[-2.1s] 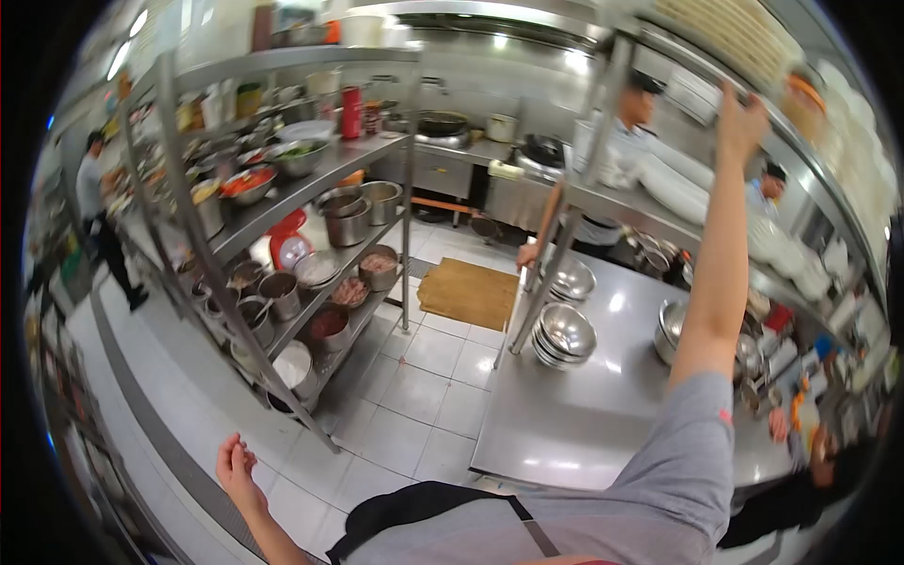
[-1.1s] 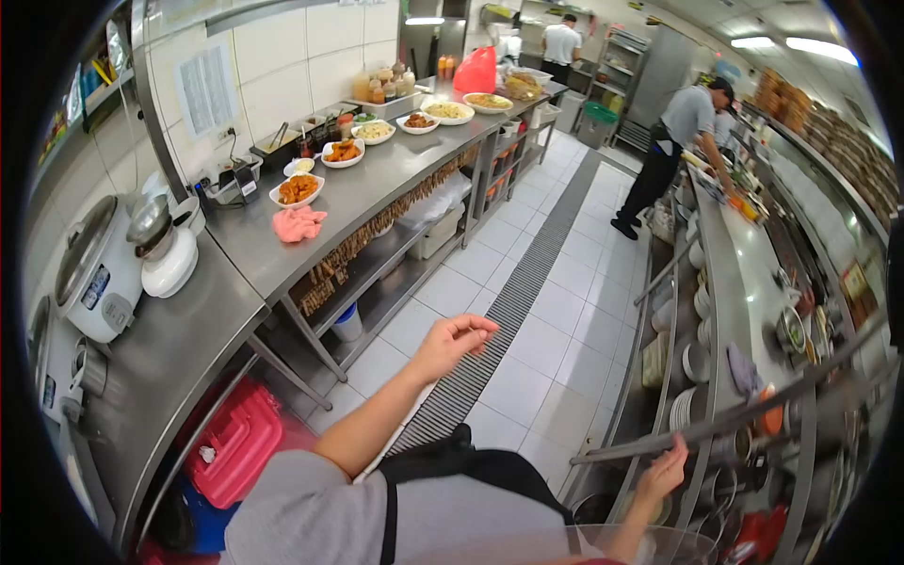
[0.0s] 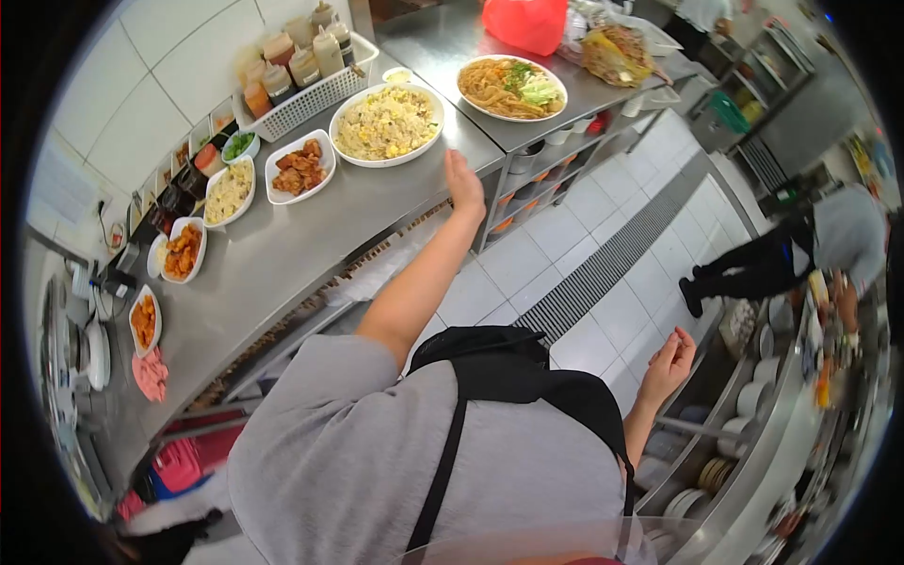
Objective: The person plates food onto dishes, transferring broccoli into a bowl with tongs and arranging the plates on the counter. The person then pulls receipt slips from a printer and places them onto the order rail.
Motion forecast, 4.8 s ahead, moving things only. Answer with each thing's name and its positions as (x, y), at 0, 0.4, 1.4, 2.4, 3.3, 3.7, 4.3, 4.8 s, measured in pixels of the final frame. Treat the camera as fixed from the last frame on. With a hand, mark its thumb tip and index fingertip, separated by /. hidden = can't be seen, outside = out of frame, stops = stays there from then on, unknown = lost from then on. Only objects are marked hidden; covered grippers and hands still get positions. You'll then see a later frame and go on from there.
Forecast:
oval plate of noodles with greens: (511, 88) (515, 85) (499, 72) (431, 37) stops
left hand: (453, 146)/(449, 144) (473, 100)/(469, 105) (445, 74)/(444, 83) (441, 172)/(429, 171) (248, 345)/(247, 337) (276, 285)/(269, 283) (241, 217)/(242, 214) (371, 148)/(369, 143)
right hand: (674, 330)/(673, 325) (638, 145)/(634, 144) (543, 78)/(534, 80) (449, 82)/(440, 93) (301, 189)/(285, 187) (324, 202)/(312, 201) (377, 139)/(368, 140) (517, 134)/(508, 134)

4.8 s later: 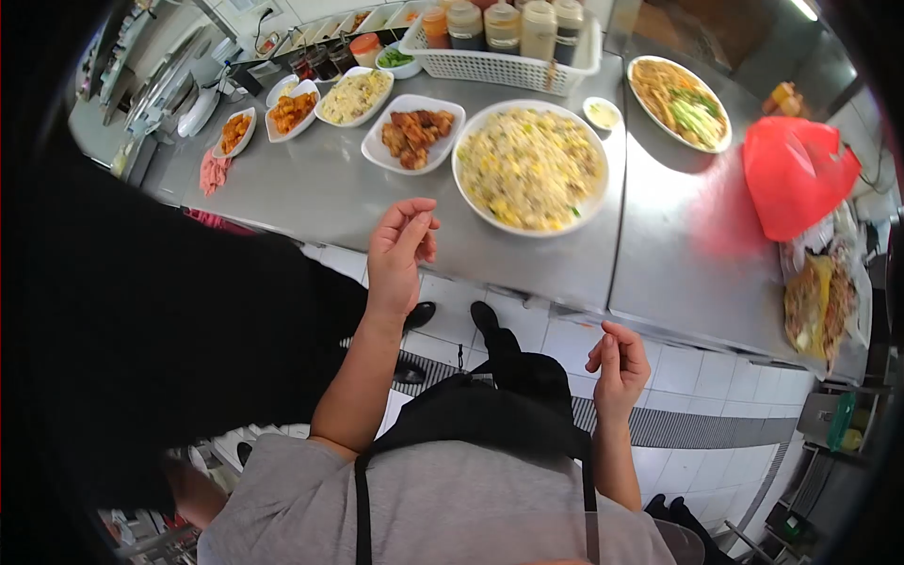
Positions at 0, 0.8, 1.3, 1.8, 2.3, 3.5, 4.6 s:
white plastic rice paddle: hidden hidden hidden hidden hidden (131, 166) (150, 352)
left hand: (421, 213)/(429, 202) outside (184, 523)/(183, 518) (130, 405)/(130, 402) (110, 301)/(111, 299) (122, 195)/(124, 194) (125, 286)/(126, 287)
right hand: (604, 334)/(599, 323) (473, 552)/(473, 549) (221, 486)/(224, 487) (125, 324)/(125, 323) (118, 232)/(121, 232) (132, 182)/(136, 167) (149, 349)/(154, 351)

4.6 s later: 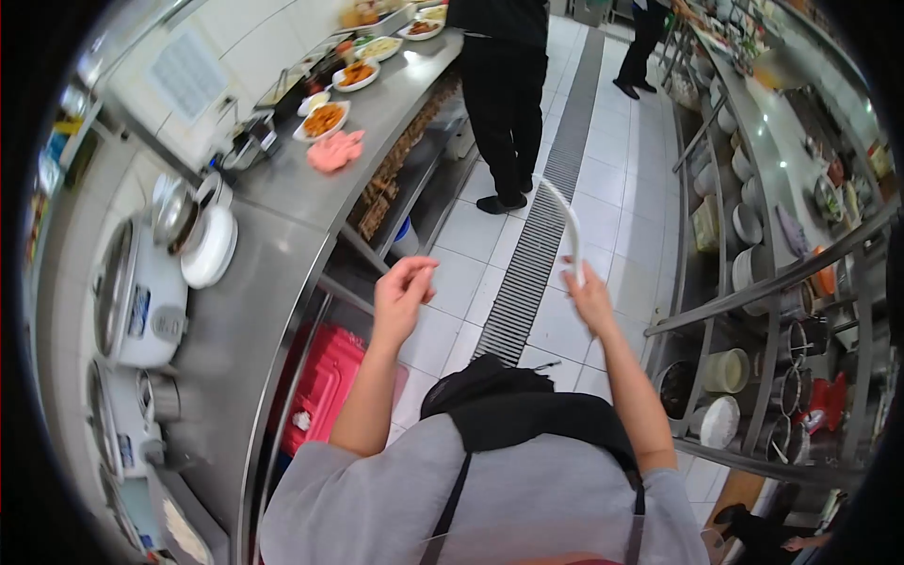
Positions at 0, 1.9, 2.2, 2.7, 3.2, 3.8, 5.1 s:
white plastic rice paddle: (569, 226) (613, 38) outside (451, 2) outside outside outside
left hand: (427, 266)/(433, 261) (496, 13)/(491, 18) (460, 21)/(454, 28) (458, 17)/(451, 24) (452, 17)/(445, 21) (448, 18)/(445, 21) (470, 18)/(463, 25)
right hand: (567, 277)/(567, 267) (620, 47)/(619, 44) outside outside outside outside outside

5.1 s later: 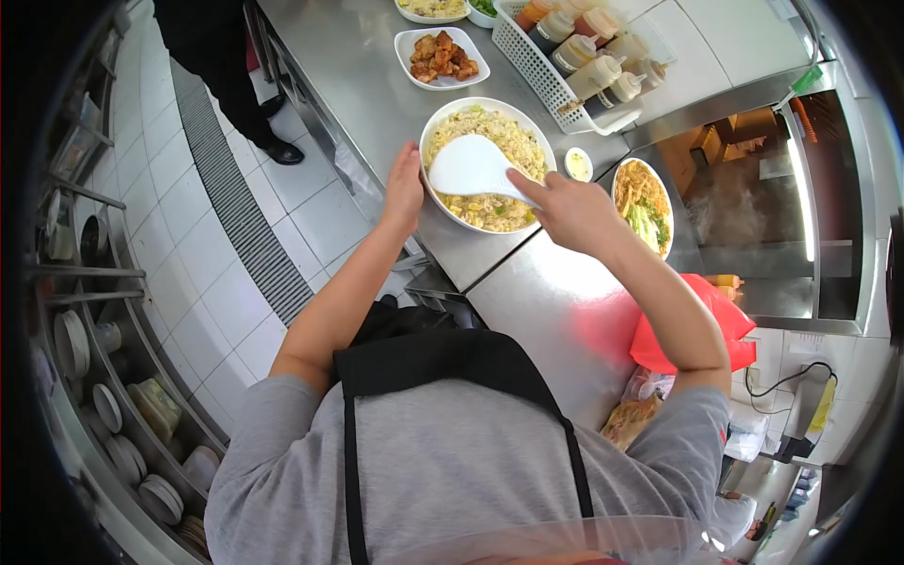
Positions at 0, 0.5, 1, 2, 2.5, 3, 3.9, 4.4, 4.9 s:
large round bowl of fried rice: (487, 165) (492, 166) (511, 203) (503, 205) (507, 206) (490, 195) stops
white plastic rice paddle: (483, 172) (568, 203) (576, 207) (542, 224) (554, 228) (528, 166) (101, 64) hidden hidden
left hand: (415, 148)/(416, 140) (430, 139)/(432, 128) (433, 130)/(434, 125) (438, 187)/(436, 173) (434, 170)/(437, 157) (180, 181)/(182, 171) unknown
right hand: (544, 205)/(519, 169) (559, 208)/(565, 183) (577, 223)/(581, 199) (538, 264)/(562, 231) (533, 276)/(560, 245) (522, 205)/(515, 181) (109, 83)/(112, 69) unknown

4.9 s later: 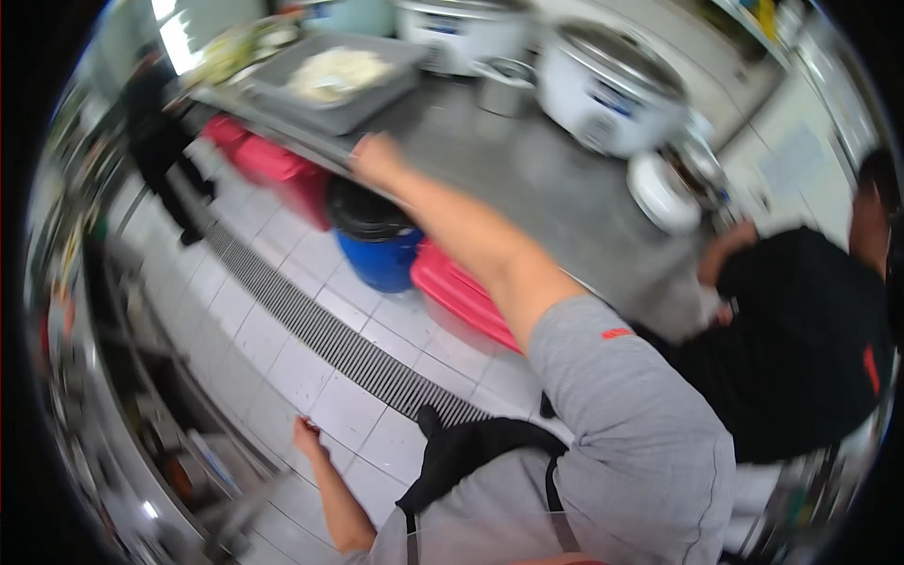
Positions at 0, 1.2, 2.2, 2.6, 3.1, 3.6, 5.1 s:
large round bowl of fried rice: (802, 416) (802, 416) (803, 416) (815, 412) (814, 404) (816, 396) (816, 396)
square dish of orange fried food: (769, 332) (769, 332) (769, 332) (769, 332) (769, 332) (769, 332) (797, 404)
left hand: (299, 414)/(308, 419) (757, 460)/(757, 459) (812, 388)/(808, 391) (815, 406)/(817, 417) (797, 416)/(796, 413) (787, 415)/(785, 413) (796, 408)/(794, 401)
right hand: (355, 160)/(368, 152) (733, 518)/(729, 516) (802, 432)/(802, 422) (816, 432)/(815, 422) (811, 419)/(811, 414) (810, 416)/(807, 413) (809, 409)/(807, 410)

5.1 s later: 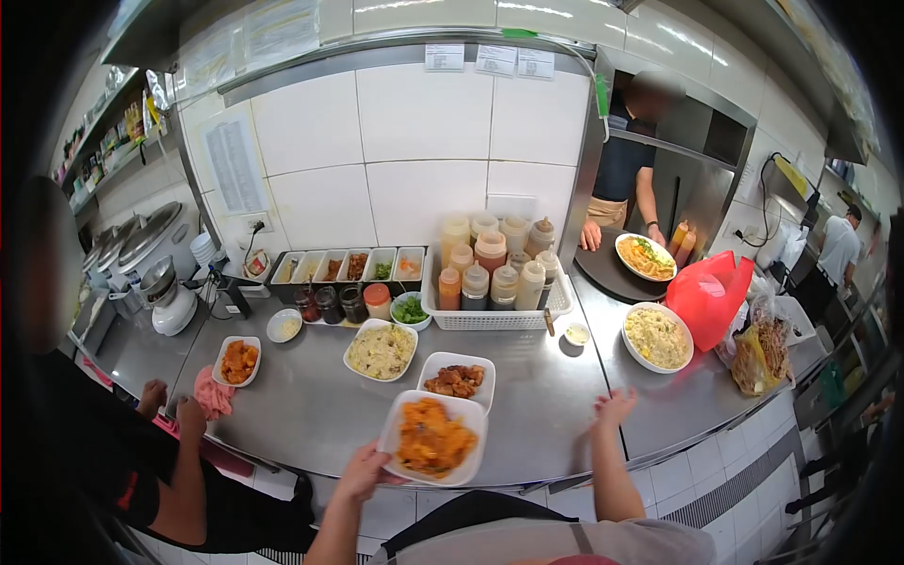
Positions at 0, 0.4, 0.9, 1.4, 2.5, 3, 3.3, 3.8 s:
square dish of orange fried food: (434, 438) (578, 423) (621, 379) (620, 367) stops
left hand: (390, 454)/(399, 439) (551, 434)/(553, 424) (607, 395)/(603, 382) (570, 384)/(561, 393) (568, 386)/(561, 392) (571, 391)/(564, 396) (547, 427)/(552, 423) (248, 389)/(249, 388)
right hand: (620, 385)/(628, 386) (669, 359)/(666, 356) (696, 370)/(693, 372) (670, 391)/(673, 400) (667, 394)/(672, 401) (658, 403)/(656, 410) (565, 423)/(563, 429) (502, 410)/(502, 409)

